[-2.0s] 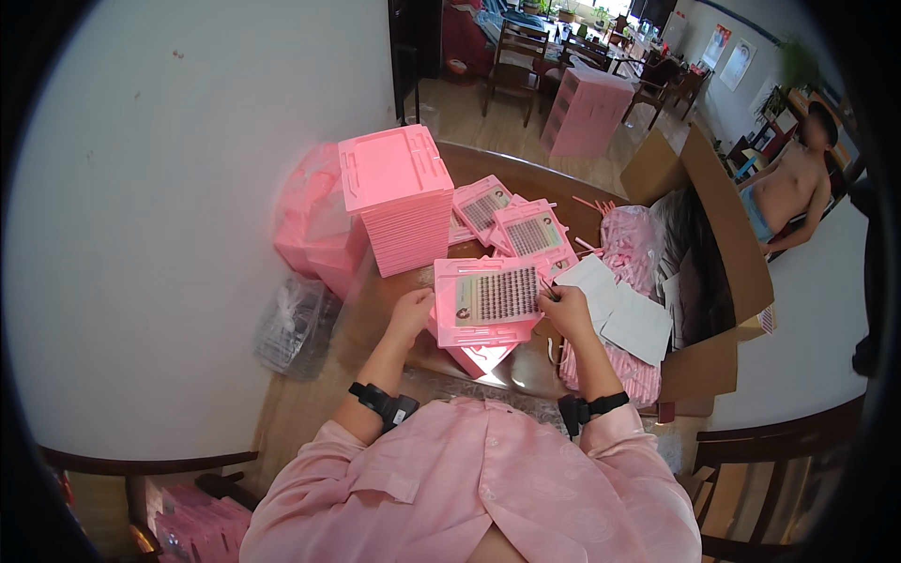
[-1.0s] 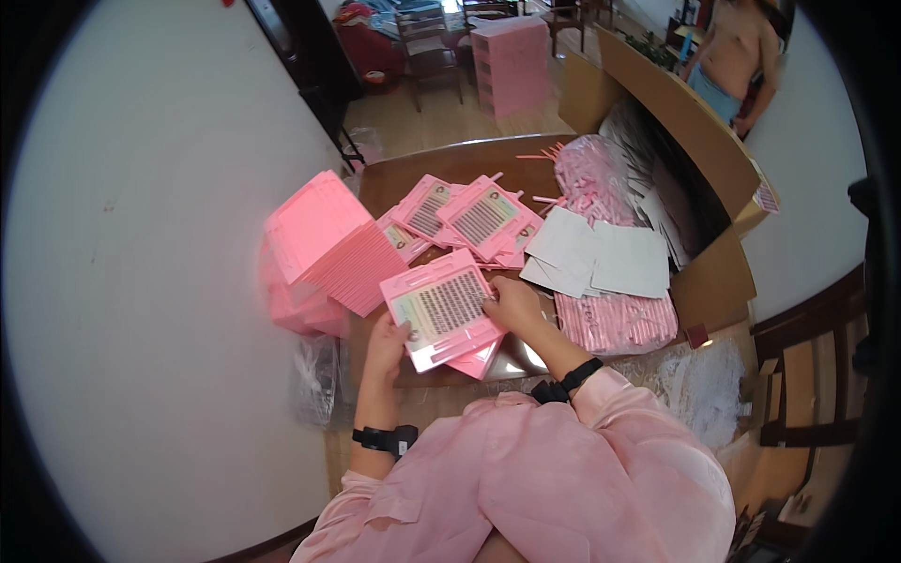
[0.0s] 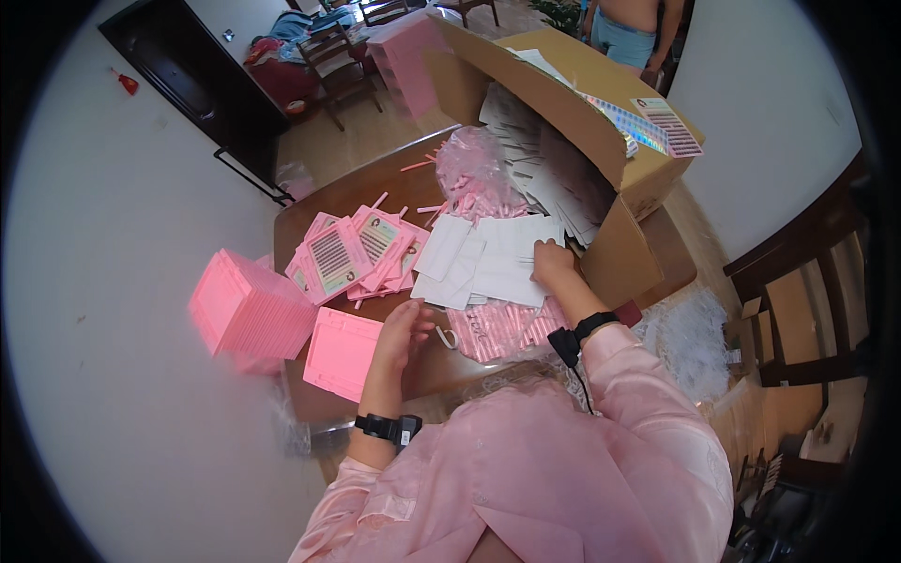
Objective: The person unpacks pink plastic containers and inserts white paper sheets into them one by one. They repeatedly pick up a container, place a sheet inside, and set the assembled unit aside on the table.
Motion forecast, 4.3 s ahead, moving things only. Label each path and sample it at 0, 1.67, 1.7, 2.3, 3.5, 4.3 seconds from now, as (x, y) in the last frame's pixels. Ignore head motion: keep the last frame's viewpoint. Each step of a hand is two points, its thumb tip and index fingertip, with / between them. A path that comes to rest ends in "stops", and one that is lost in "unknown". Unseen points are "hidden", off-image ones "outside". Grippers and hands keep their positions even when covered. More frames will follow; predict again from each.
white-backed eyelash card: (512, 262) (390, 352) (396, 354) (427, 381) (413, 367) hidden
metal tweezers: hidden hidden hidden (400, 336) (441, 339) (455, 370)
left hand: (414, 303)/(423, 301) (332, 336)/(370, 299) (342, 337)/(383, 301) (368, 348)/(400, 315) (348, 313)/(353, 311) (344, 328)/(350, 321)
right hand: (535, 272)/(541, 255) (463, 362)/(467, 357) (440, 350)/(444, 346) (407, 344)/(407, 346) (445, 353)/(439, 341) (466, 387)/(456, 381)

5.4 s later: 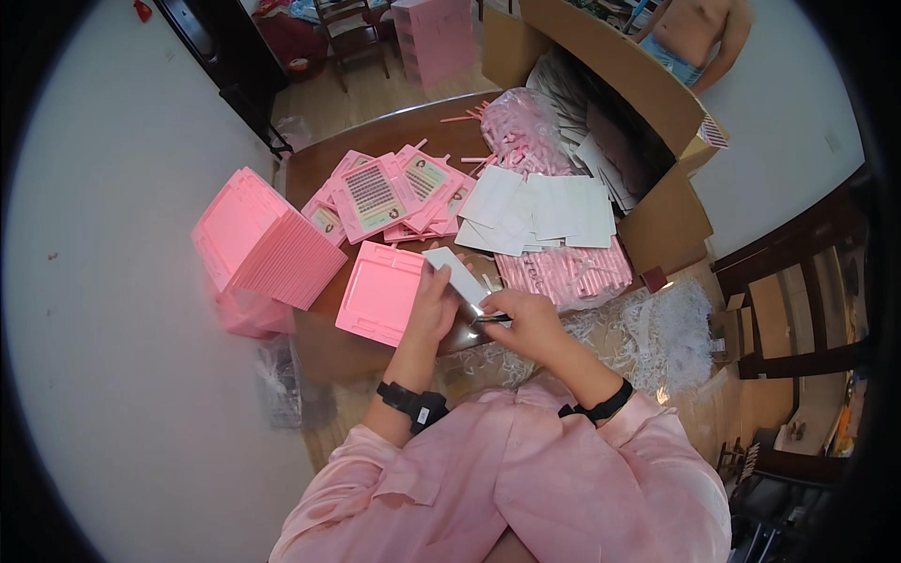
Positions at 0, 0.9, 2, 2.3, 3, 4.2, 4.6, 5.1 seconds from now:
pink plastic tray: (383, 294) (383, 294) (383, 294) (383, 294) (383, 294) (404, 292) (402, 289) (395, 277)
white-backed eyelash card: (459, 280) (457, 364) (493, 377) (364, 392) (412, 301) (405, 293) (402, 291) (396, 277)
metal tweezers: (493, 318) hidden hidden hidden (473, 316) (447, 295) (450, 292) (445, 264)
left hand: (443, 265)/(436, 245) (428, 372)/(428, 314) (463, 384)/(467, 329) (329, 402)/(322, 393) (361, 296)/(349, 299) (359, 294)/(363, 286) (351, 288)/(352, 277) (338, 299)/(328, 283)
right hand: (486, 327)/(488, 309) (557, 380)/(560, 378) (560, 359)/(557, 357) (603, 370)/(601, 360) (462, 320)/(467, 322) (436, 308)/(459, 308) (446, 303)/(456, 308) (438, 276)/(436, 290)

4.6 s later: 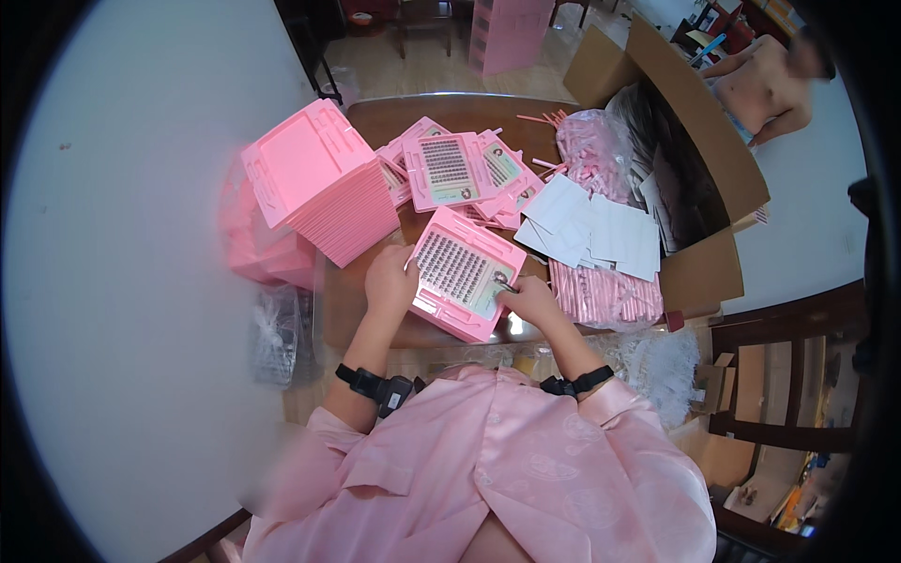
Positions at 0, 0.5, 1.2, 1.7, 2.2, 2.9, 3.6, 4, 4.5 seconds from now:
pink plastic tray: (463, 272) (458, 258) (439, 171) stops
white-backed eyelash card: (462, 273) (459, 258) (440, 174) stops
white-backed eyelash card: hidden (553, 213) (553, 213) (544, 212) (556, 206) (483, 298) (482, 320) (514, 321) (581, 372)
metal tweezers: (505, 286) (513, 258) (555, 216) (573, 198) (598, 187) (520, 243) (505, 279) (546, 351) (575, 319)
left hand: (414, 258)/(415, 247) (397, 265)/(385, 246) (396, 313)/(352, 300) (396, 300)/(371, 286) (446, 252)/(434, 236) (444, 237)/(478, 215) (466, 259)/(504, 249) (483, 260)/(519, 247) (560, 313)/(579, 294)
right hand: (501, 296)/(506, 302) (504, 268)/(498, 281) (467, 201)/(468, 218) (561, 203)/(564, 214) (579, 195)/(583, 202) (526, 232)/(501, 244) (515, 287)/(511, 286) (548, 360)/(544, 356) (584, 330)/(576, 322)

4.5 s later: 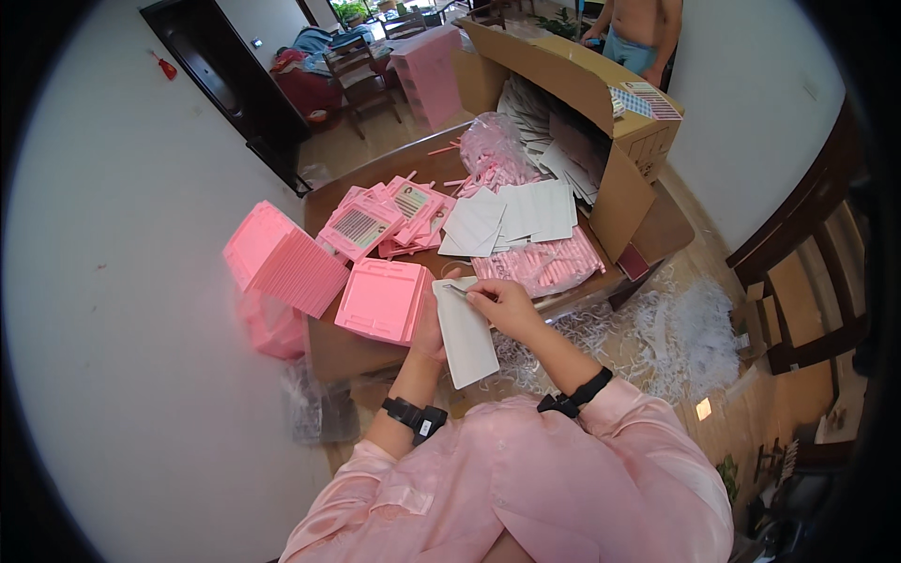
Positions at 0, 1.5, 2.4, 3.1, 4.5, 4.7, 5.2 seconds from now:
white-backed eyelash card: (466, 332) (427, 329) (371, 322) (366, 285) (392, 299) (392, 300) (378, 260)
pink plastic tray: (381, 300) (381, 300) (381, 300) (381, 300) (396, 301) (395, 300) (378, 261)
metal tweezers: (462, 291) (480, 327) (432, 313) (418, 268) (444, 307) (441, 306) (423, 257)
left hand: (425, 286)/(459, 270) (373, 294)/(409, 271) (415, 344)/(394, 282) (362, 273)/(366, 256) (360, 304)/(365, 299) (354, 302)/(369, 301) (326, 301)/(352, 301)
right hand: (470, 298)/(468, 295) (495, 325)/(496, 325) (422, 323)/(428, 325) (410, 278)/(417, 278) (435, 315)/(451, 317) (433, 312)/(447, 316) (413, 264)/(421, 272)

